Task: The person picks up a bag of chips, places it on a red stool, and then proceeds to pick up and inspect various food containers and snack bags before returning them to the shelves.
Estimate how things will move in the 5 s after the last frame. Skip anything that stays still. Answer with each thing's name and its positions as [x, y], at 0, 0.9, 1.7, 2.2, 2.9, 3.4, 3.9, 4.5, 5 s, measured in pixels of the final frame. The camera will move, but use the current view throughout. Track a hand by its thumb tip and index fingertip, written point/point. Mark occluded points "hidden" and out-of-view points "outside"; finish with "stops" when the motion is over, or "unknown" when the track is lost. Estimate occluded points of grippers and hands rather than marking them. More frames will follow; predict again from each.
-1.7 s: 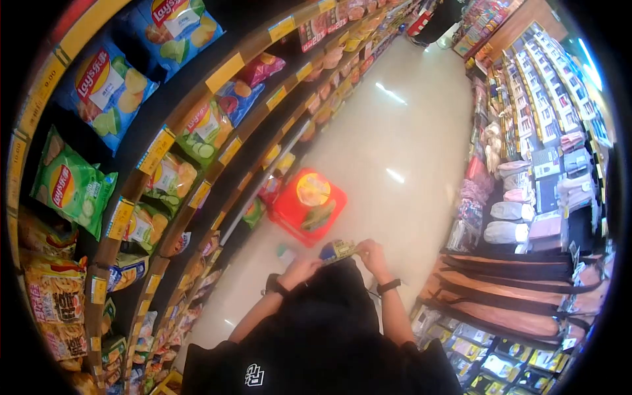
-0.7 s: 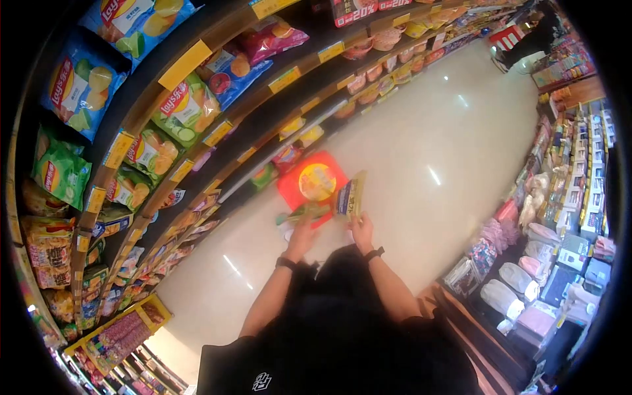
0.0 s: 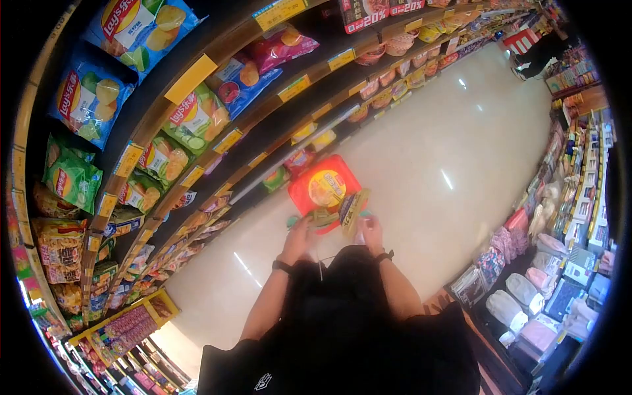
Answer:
yellow instant noodle bowl: [327, 187] [325, 186] [337, 180] [418, 249] [457, 279] [487, 240] [516, 174] [491, 94] [461, 45]
left hand: [312, 230]/[312, 217] [318, 184]/[316, 190] [329, 207]/[310, 182] [397, 268]/[385, 250] [442, 289]/[440, 280] [476, 248]/[469, 244] [512, 178]/[507, 177] [478, 95]/[473, 96] [463, 51]/[444, 42]
right hand: [360, 219]/[363, 217] [332, 187]/[341, 184] [369, 176]/[363, 169] [449, 266]/[448, 231] [467, 292]/[469, 266] [499, 249]/[498, 225] [524, 181]/[516, 171] [507, 99]/[496, 91] [474, 48]/[465, 47]

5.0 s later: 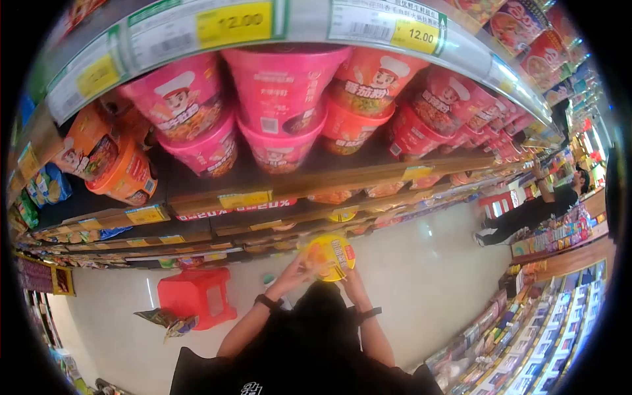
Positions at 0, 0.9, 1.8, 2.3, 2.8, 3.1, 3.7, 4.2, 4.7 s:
yellow instant noodle bowl: [329, 258] [345, 218] hidden hidden hidden hidden hidden hidden hidden
left hand: [315, 271]/[308, 248] [331, 226]/[325, 219] [287, 313]/[276, 306] outside/[246, 391] outside outside outside/[150, 392] [114, 380]/[114, 377] [95, 360]/[95, 356]
right hand: [344, 267]/[342, 257] [355, 216]/[352, 209] [313, 310]/[302, 297] outside/[255, 392] outside outside outside [111, 386]/[110, 382] [93, 359]/[94, 354]

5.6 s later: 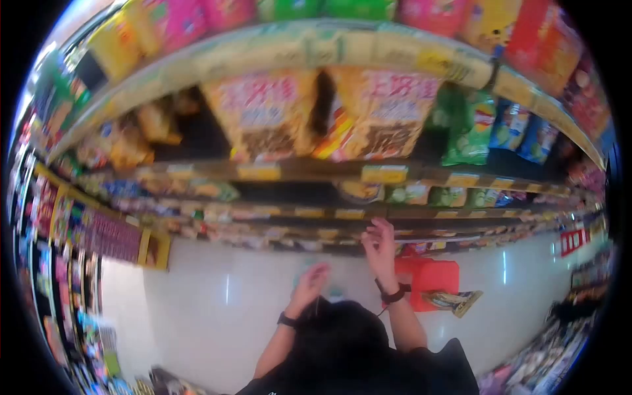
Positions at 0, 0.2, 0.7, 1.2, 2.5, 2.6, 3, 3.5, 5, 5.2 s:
blue and tan snack pouch: [358, 191] [358, 191] [358, 211] [358, 228] [418, 328] [420, 320] [445, 288] [458, 277] [445, 282] [445, 282]
left hand: [326, 274]/[327, 265] [326, 233]/[325, 218] [336, 192]/[336, 182] [336, 233]/[343, 221] [420, 332]/[431, 319] [423, 324]/[435, 311] [446, 281]/[454, 272] [452, 269]/[462, 264] [447, 285]/[451, 270] [425, 299]/[424, 290]
right hand: [366, 236]/[373, 223] [371, 207]/[393, 194] [362, 190]/[376, 186] [358, 243]/[371, 243] [435, 338]/[439, 331] [438, 331]/[441, 324] [468, 299]/[471, 291] [481, 286]/[484, 278] [472, 306]/[475, 300] [460, 310]/[467, 299]

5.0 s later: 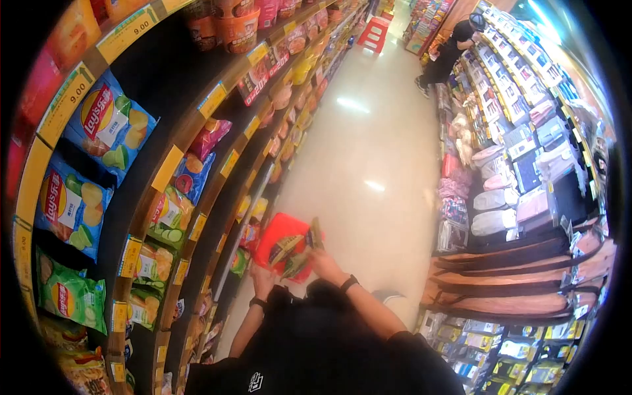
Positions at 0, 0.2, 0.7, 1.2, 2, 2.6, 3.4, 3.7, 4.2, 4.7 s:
green and tan snack pouch: [296, 264] [296, 265] [296, 263] [295, 273] [314, 313] [280, 388] outside outside [145, 394] hidden
left hand: [275, 270]/[261, 258] [282, 290]/[275, 283] [297, 287]/[292, 278] [303, 286]/[297, 283] [307, 326]/[302, 325] outside/[279, 393] outside outside outside outside
right hand: [311, 261]/[307, 253] [312, 267]/[305, 253] [307, 270]/[298, 256] [306, 272]/[302, 264] [315, 307]/[314, 304] [263, 394]/[263, 393] outside outside outside/[128, 388] [143, 389]/[133, 379]

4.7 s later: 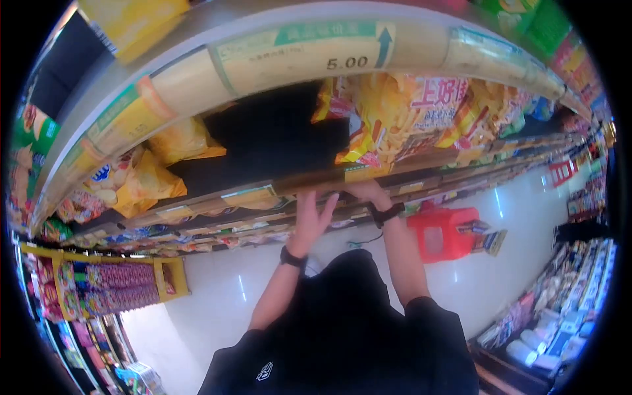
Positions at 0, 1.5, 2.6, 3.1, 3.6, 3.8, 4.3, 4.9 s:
blue and tan snack pouch: [492, 242] [492, 242] [492, 242] [493, 243] [491, 245] [490, 249] [491, 276] [476, 289]
left hand: [336, 200]/[322, 183] [441, 307]/[443, 300] [484, 272]/[480, 265] [493, 272]/[490, 259] [502, 262]/[501, 254] [499, 261]/[495, 254] [489, 281]/[484, 280] [476, 299]/[465, 291]
right hand: [336, 186]/[335, 166] [462, 322]/[465, 319] [499, 271]/[502, 263] [507, 248]/[507, 232] [507, 239]/[504, 236] [504, 245]/[501, 245] [507, 264]/[504, 264] [497, 268]/[492, 266]

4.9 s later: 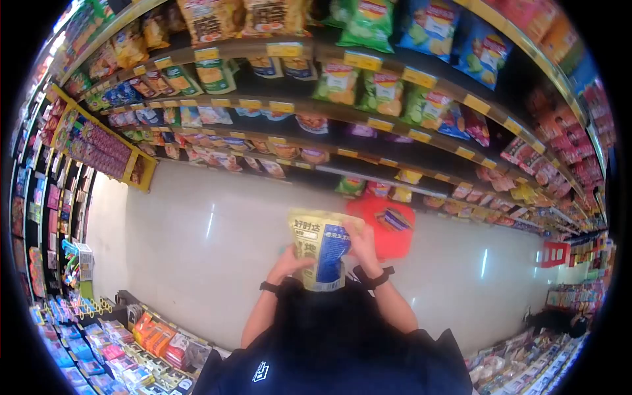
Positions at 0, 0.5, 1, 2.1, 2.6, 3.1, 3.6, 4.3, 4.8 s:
blue and tan snack pouch: [321, 250] [262, 218] [213, 201] [256, 82] [254, 83] [251, 77] stops
left hand: [313, 260]/[309, 245] [245, 219]/[244, 210] [208, 206]/[219, 199] [248, 94]/[239, 79] [249, 96]/[244, 82] [256, 136]/[262, 127] [273, 172]/[281, 167] [305, 218]/[311, 214] [341, 229]/[346, 223]
right hand: [344, 224]/[341, 222] [248, 232]/[255, 217] [213, 224]/[217, 192] [258, 84]/[270, 72] [258, 84]/[269, 78] [277, 149]/[282, 145] [278, 213]/[281, 210] [319, 254]/[321, 250] [356, 248]/[360, 246]

